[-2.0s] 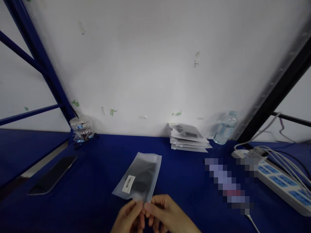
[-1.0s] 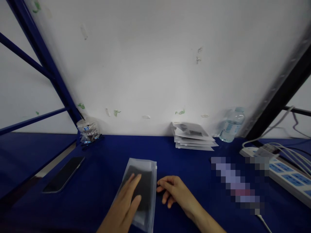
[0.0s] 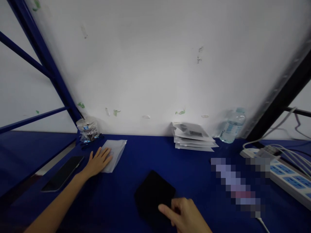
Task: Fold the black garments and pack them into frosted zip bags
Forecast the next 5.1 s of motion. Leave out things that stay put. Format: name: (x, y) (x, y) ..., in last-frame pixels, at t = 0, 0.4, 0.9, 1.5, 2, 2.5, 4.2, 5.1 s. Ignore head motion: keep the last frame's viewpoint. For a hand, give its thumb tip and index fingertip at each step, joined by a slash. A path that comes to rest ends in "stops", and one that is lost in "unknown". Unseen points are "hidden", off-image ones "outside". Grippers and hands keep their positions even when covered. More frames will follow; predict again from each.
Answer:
frosted zip bag with barcode label: (110, 155) (102, 154) stops
black garment: (155, 196) (151, 192) (157, 190) (157, 182) (152, 187) (154, 205) (166, 186) (166, 186)
left hand: (108, 158)/(112, 153) (138, 185)/(141, 186) (137, 182)/(138, 185) (125, 171)/(126, 170) (108, 201)/(116, 197) (107, 221)/(118, 203) (136, 201)/(138, 176) (135, 195)/(138, 174)
right hand: (160, 203)/(172, 220) (154, 193)/(152, 185) (169, 190)/(170, 175) (194, 170)/(192, 164) (193, 188)/(190, 183) (198, 203)/(193, 197) (191, 153)/(187, 153) (190, 132)/(187, 132)

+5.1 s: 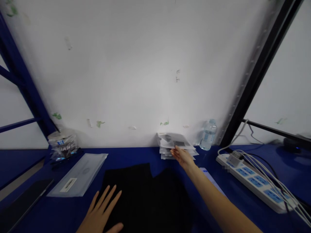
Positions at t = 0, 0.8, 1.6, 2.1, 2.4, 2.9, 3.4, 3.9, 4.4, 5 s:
frosted zip bag with barcode label: (175, 141) (125, 213) (123, 222) (121, 223) (120, 225) (119, 221) (130, 194) (101, 179) (83, 173) (80, 176)
black garment: hidden (127, 210) (124, 218) (121, 217) (121, 219) (119, 217) (128, 214) (128, 214) (128, 214) (136, 204)
left hand: (118, 220)/(121, 193) (138, 169)/(138, 179) (133, 170)/(133, 177) (131, 171)/(133, 178) (131, 172)/(133, 179) (119, 178)/(119, 180) (103, 186)/(106, 194) (86, 170)/(86, 173) (83, 181)/(83, 179) (116, 202)/(113, 203)
right hand: (174, 143)/(172, 143) (138, 178)/(140, 180) outside (138, 198)/(137, 201) (137, 205)/(136, 205) (129, 202)/(136, 209) (141, 187)/(142, 195) (137, 194)/(145, 205) (126, 223)/(131, 213) (161, 176)/(162, 170)

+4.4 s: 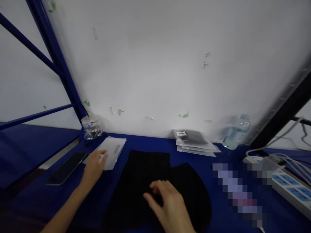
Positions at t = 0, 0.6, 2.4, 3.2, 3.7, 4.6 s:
black garment: (148, 186) (155, 184) (159, 195) (164, 184) (164, 183) (187, 176)
left hand: (109, 158)/(108, 156) (135, 179)/(133, 180) (114, 204)/(125, 192) (149, 191)/(151, 168) (150, 206)/(152, 176) (152, 187)/(154, 167)
right hand: (145, 197)/(149, 190) (179, 165)/(178, 160) (192, 196)/(188, 190) (193, 184)/(184, 174) (181, 164)/(179, 160) (191, 141)/(193, 144)

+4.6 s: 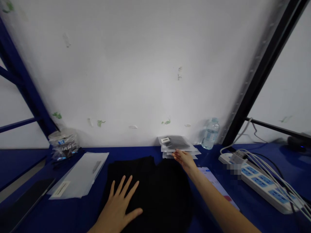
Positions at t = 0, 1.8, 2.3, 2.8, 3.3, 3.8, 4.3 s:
frosted zip bag with barcode label: (175, 143) hidden (130, 211) (107, 182) (86, 172) (81, 177) (81, 177)
black garment: hidden (129, 215) (129, 215) (129, 215) (129, 215) (130, 208) (140, 201)
right hand: (174, 147)/(176, 151) (156, 183)/(155, 190) (146, 194)/(146, 190) (135, 190)/(141, 194) (135, 212)/(138, 202) (137, 196)/(136, 197) (167, 173)/(167, 171)

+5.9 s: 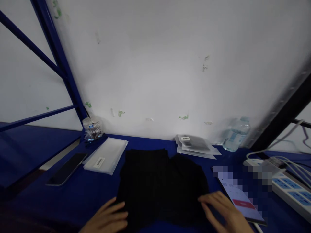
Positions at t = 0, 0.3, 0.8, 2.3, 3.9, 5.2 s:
black garment: (160, 190) (154, 186) (159, 179) (164, 187) stops
frosted zip bag with barcode label: (195, 143) (195, 143) (195, 143) (197, 143) (140, 189) (106, 153)
left hand: (117, 229)/(131, 219) (119, 173)/(131, 165) (132, 157)/(132, 147) (140, 185)/(142, 170) (133, 200)/(130, 213) (115, 158)/(114, 160)
right hand: (202, 205)/(196, 198) (173, 175)/(166, 167) (179, 157)/(176, 154) (192, 142)/(192, 144) (162, 167)/(163, 172) (145, 197)/(147, 184)

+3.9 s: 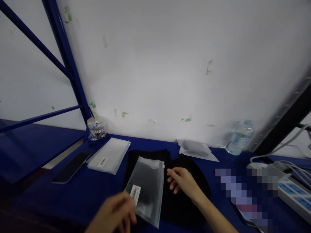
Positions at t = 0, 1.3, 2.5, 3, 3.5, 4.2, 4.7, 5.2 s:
frosted zip bag with barcode label: (145, 189) (110, 153) (110, 157) stops
black garment: (146, 193) (146, 193) (164, 187) (161, 190) (159, 186) (157, 182) (167, 177) (166, 177)
left hand: (137, 199)/(134, 213) (119, 158)/(118, 160) (131, 165)/(131, 165) (125, 170)/(128, 168) unknown
right hand: (165, 168)/(167, 174) (149, 198)/(151, 185) (201, 166)/(200, 163) (190, 168)/(187, 167) unknown

